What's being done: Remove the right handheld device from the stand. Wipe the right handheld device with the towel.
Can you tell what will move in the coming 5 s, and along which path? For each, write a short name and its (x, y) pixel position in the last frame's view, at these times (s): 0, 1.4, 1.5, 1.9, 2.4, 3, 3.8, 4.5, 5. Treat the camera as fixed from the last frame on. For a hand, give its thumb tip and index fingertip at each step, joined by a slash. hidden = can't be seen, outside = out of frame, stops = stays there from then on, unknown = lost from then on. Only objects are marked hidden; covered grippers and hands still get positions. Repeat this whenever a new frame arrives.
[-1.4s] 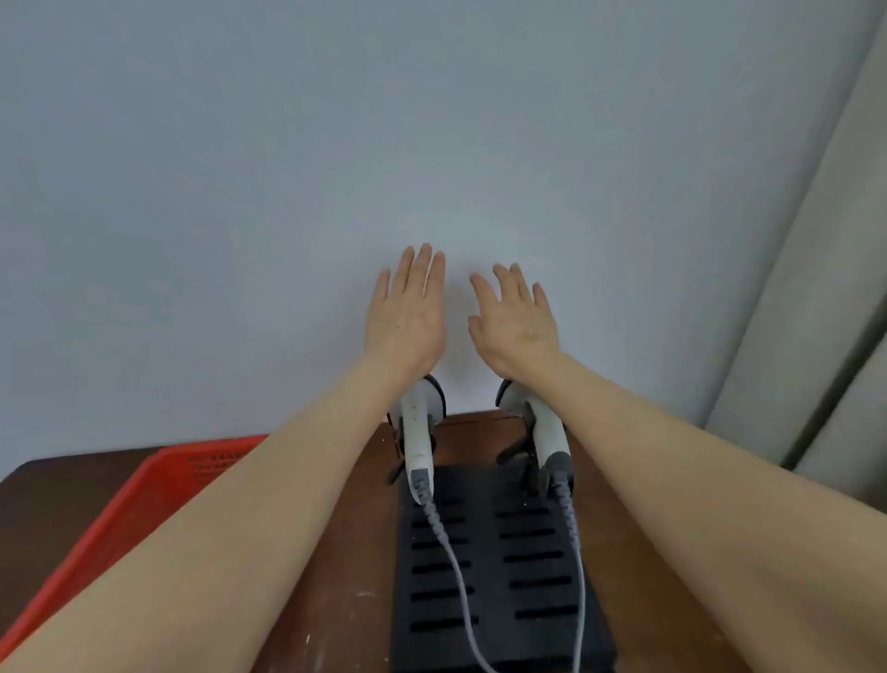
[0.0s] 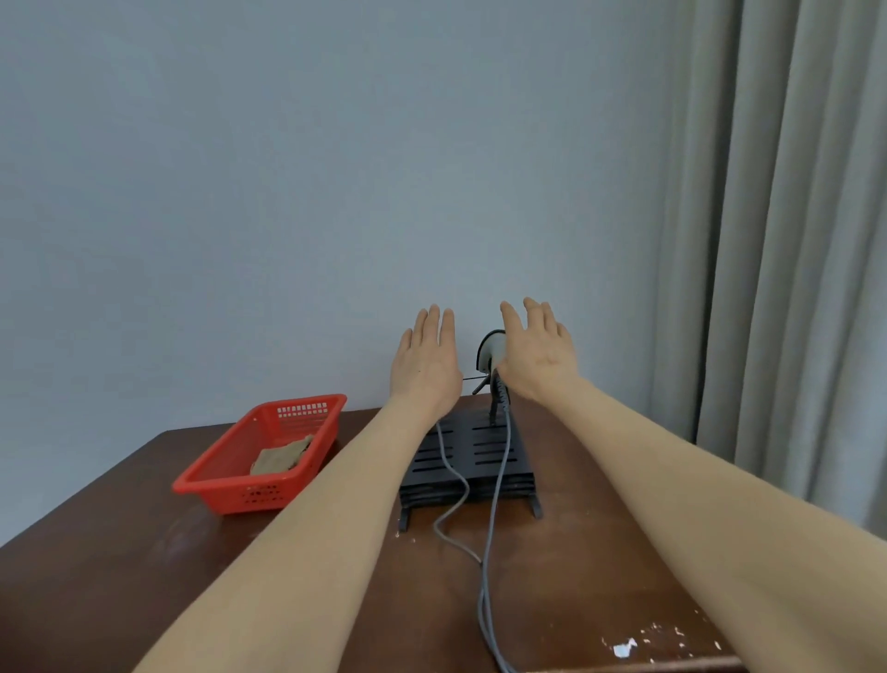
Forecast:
gray corded barcode scanner: (492, 357) (497, 352) (497, 353) (495, 353) (496, 349) (490, 338) (457, 341) (462, 364) (466, 385)
left hand: (444, 355)/(441, 300) (499, 407)/(477, 394) (500, 407)/(478, 395) (492, 402)/(478, 395) (493, 398)/(481, 396) (491, 403)/(472, 389) (449, 351)/(449, 367) (445, 383)/(451, 387) (364, 372)/(386, 377)
right hand: (510, 347)/(510, 297) (480, 366)/(499, 368) (479, 368)/(502, 366) (485, 369)/(505, 353) (491, 362)/(509, 342) (487, 354)/(497, 332) (465, 364)/(454, 359) (449, 367)/(448, 388) (443, 385)/(442, 400)

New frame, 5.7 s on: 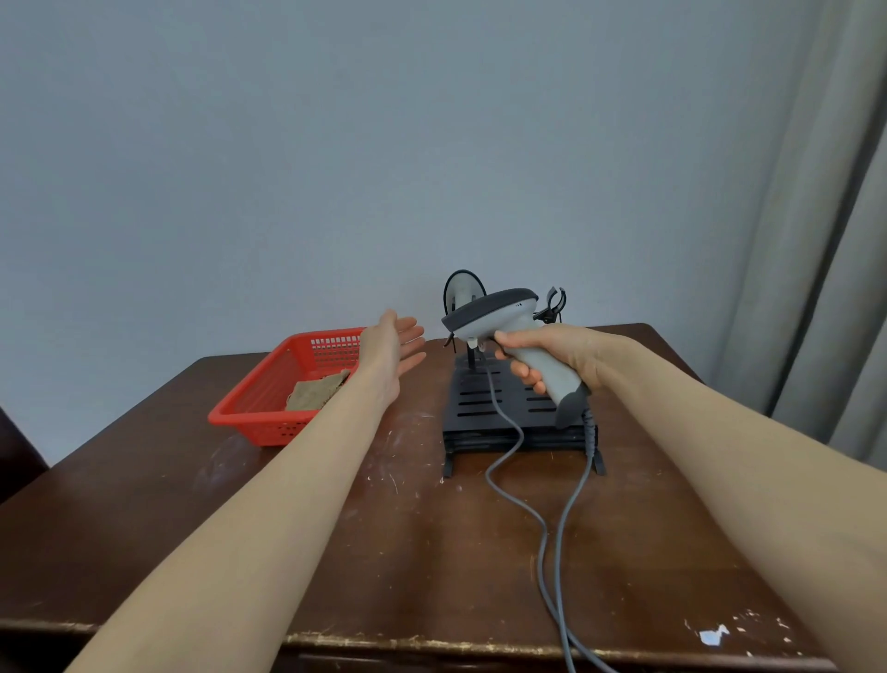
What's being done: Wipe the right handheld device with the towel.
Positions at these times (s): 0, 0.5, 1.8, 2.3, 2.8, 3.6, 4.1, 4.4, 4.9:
gray corded barcode scanner: (524, 337) (519, 333) (508, 337) (497, 329) (426, 328) (415, 354) (424, 321) (480, 316) (523, 306)
beige towel: (316, 391) (316, 391) (316, 391) (316, 391) (316, 391) (332, 393) (329, 288) (415, 271) (544, 350)
left hand: (390, 313)/(417, 323) (368, 288)/(411, 317) (364, 280)/(417, 315) (357, 278)/(408, 314) (298, 348)/(322, 339) (333, 403)/(317, 392) (326, 298)/(313, 292) (418, 272)/(410, 258) (543, 345)/(555, 332)
right hand: (489, 338)/(501, 359) (487, 332)/(486, 355) (473, 338)/(487, 358) (463, 322)/(473, 349) (390, 312)/(401, 333) (384, 341)/(399, 360) (402, 294)/(402, 326) (501, 283)/(454, 324) (535, 325)/(524, 324)

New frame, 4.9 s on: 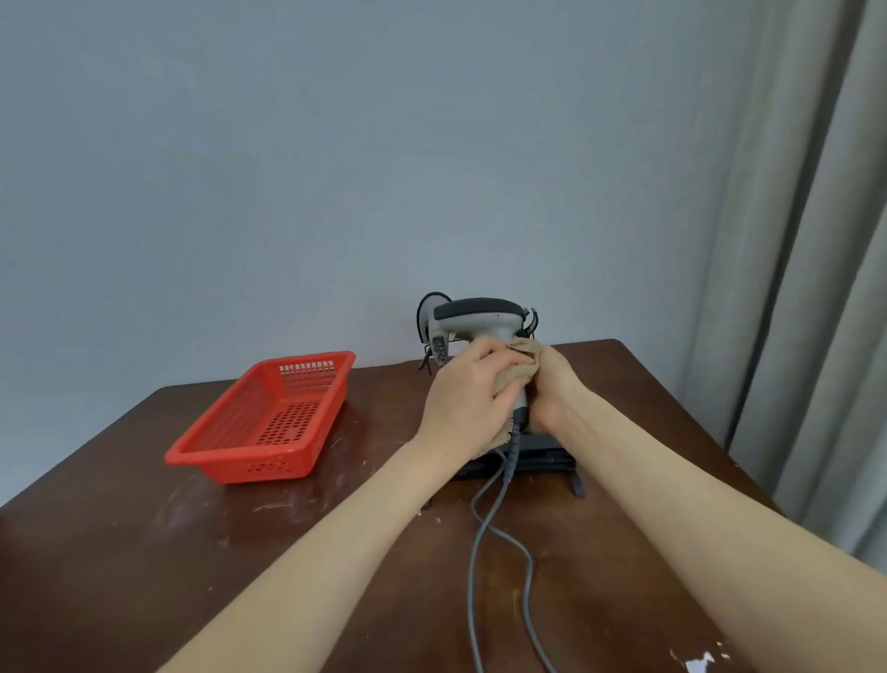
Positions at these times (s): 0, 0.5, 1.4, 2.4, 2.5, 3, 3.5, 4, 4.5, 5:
gray corded barcode scanner: (496, 330) (495, 330) (510, 333) (515, 332) (513, 334) (516, 350) (522, 335) (526, 328) (522, 329) (519, 337)
beige towel: (518, 375) (515, 363) (527, 350) (538, 381) (534, 380) (513, 343) (488, 325) (518, 360) (537, 373) (531, 346)
left hand: (517, 370)/(529, 356) (521, 361)/(525, 348) (522, 351)/(527, 344) (536, 384)/(539, 375) (529, 383)/(534, 375) (513, 349)/(515, 340) (476, 326)/(485, 304) (508, 361)/(527, 332) (540, 365)/(557, 348) (526, 348)/(540, 331)
right hand: (508, 348)/(498, 349) (508, 344)/(503, 352) (516, 331)/(502, 348) (528, 320)/(501, 345) (528, 323)/(499, 347) (509, 326)/(491, 347) (533, 309)/(501, 341) (540, 307)/(509, 340) (530, 337)/(522, 344) (521, 335)/(509, 343)

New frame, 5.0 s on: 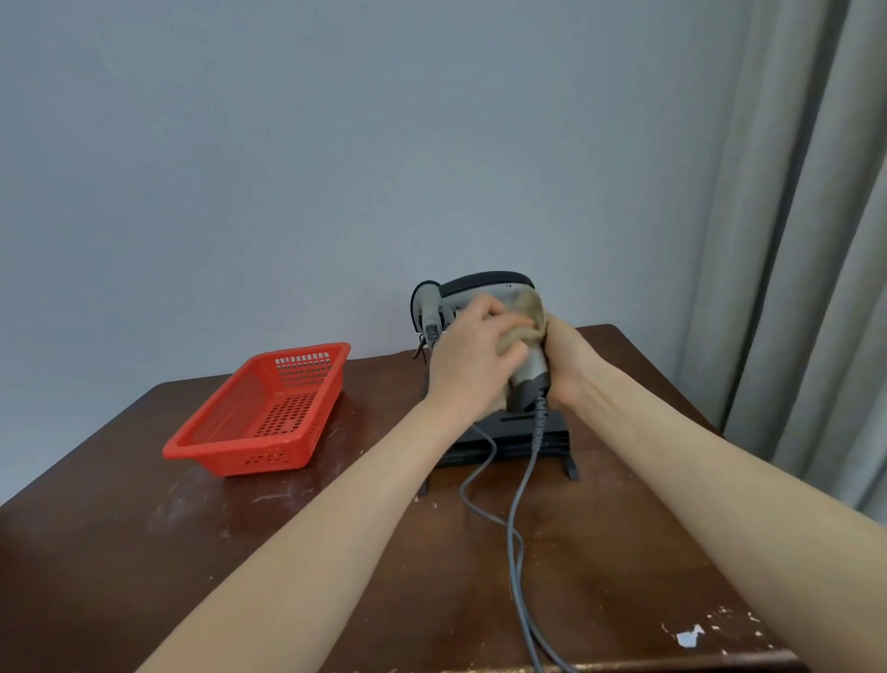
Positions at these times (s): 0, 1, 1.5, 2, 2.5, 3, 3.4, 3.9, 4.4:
gray corded barcode scanner: (511, 322) (513, 314) (510, 322) (511, 299) (505, 315) (498, 342) (500, 342) (505, 334) (510, 319)
beige towel: (520, 329) (534, 360) (475, 297) (530, 355) (517, 357) (490, 321) (493, 322) (501, 338) (444, 343)
left hand: (518, 333)/(532, 315) (521, 368)/(545, 364) (462, 299)/(479, 275) (518, 348)/(535, 349) (498, 352)/(526, 341) (475, 323)/(499, 302) (477, 322)/(502, 303) (486, 343)/(511, 319) (432, 327)/(436, 300)
right hand: (514, 320)/(501, 328) (526, 306)/(498, 334) (508, 304)/(487, 326) (515, 300)/(496, 306) (507, 309)/(479, 334) (491, 322)/(470, 334) (493, 324)/(474, 334) (501, 319)/(483, 327) (512, 304)/(488, 320)

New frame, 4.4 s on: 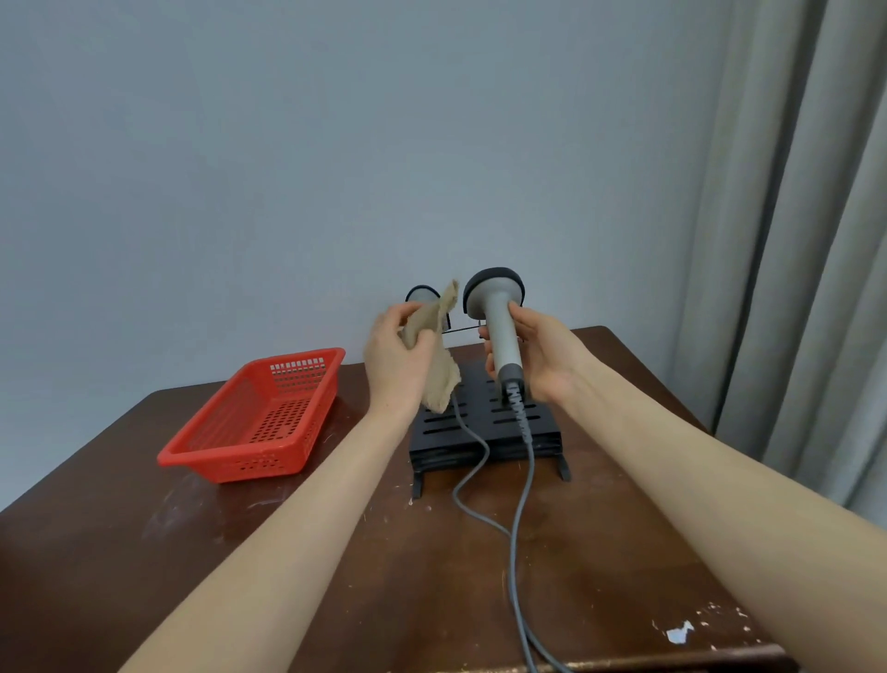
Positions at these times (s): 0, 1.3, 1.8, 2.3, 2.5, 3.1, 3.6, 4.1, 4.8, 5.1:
gray corded barcode scanner: (500, 322) (482, 322) (448, 330) (464, 333) (458, 324) (468, 343) (464, 338) (465, 339) stops
beige towel: (435, 347) (502, 374) (514, 316) (481, 311) (463, 341) (477, 331) (465, 346) (457, 374) (530, 364) (501, 355)
left hand: (423, 331)/(427, 305) (496, 352)/(501, 345) (455, 347)/(461, 350) (435, 315)/(482, 336) (420, 318)/(472, 333) (433, 331)/(482, 351) (429, 331)/(480, 349) (417, 337)/(476, 353) (454, 345)/(469, 360) (446, 343)/(481, 359)
right hand: (502, 307)/(479, 323) (499, 306)/(470, 322) (520, 311)/(519, 279) (497, 312)/(465, 295) (481, 343)/(445, 328) (496, 324)/(461, 315) (475, 335)/(442, 333) (465, 363)/(433, 359) (523, 324)/(514, 310) (487, 335)/(466, 317)

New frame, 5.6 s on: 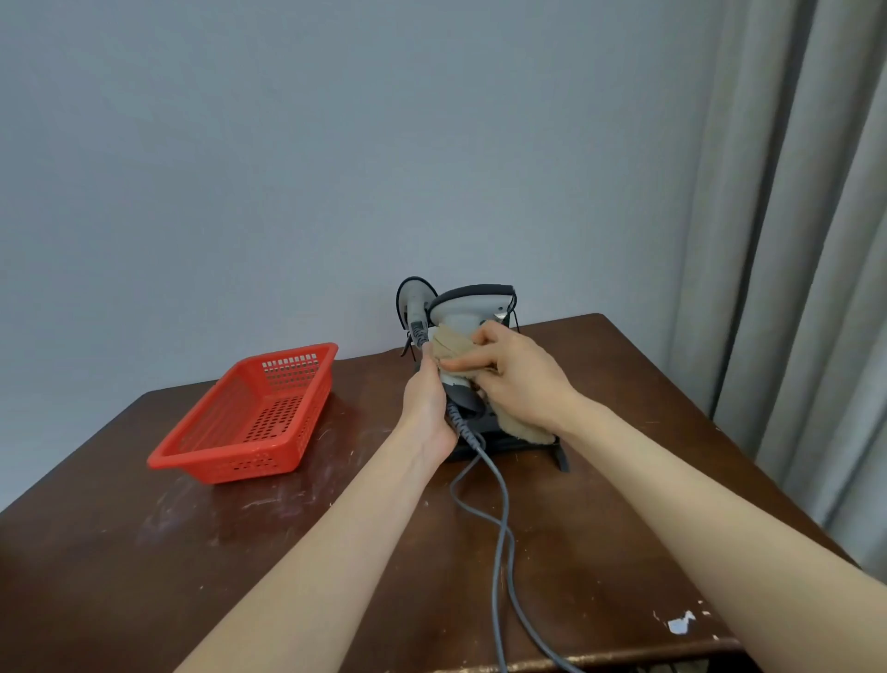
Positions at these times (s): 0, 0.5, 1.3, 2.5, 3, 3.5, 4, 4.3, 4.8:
gray corded barcode scanner: (460, 327) (465, 338) (470, 339) (476, 343) (472, 326) (475, 348) (458, 316) (471, 319) (466, 316)
beige towel: (477, 370) (473, 354) (482, 353) (490, 316) (464, 362) (486, 337) (516, 367) (503, 402) (505, 395)
left hand: (435, 342)/(472, 348) (432, 342)/(469, 350) (447, 337)/(481, 350) (459, 352)/(482, 362) (436, 344)/(472, 349) (438, 343)/(482, 355) (440, 347)/(476, 354) (454, 352)/(480, 356) (445, 345)/(479, 358)
right hand: (473, 361)/(439, 357) (477, 347)/(442, 344) (483, 353)/(450, 340) (489, 330)/(467, 321) (471, 368)/(431, 361) (487, 344)/(457, 331) (505, 334)/(498, 294) (485, 365)/(451, 361) (494, 369)/(467, 361)

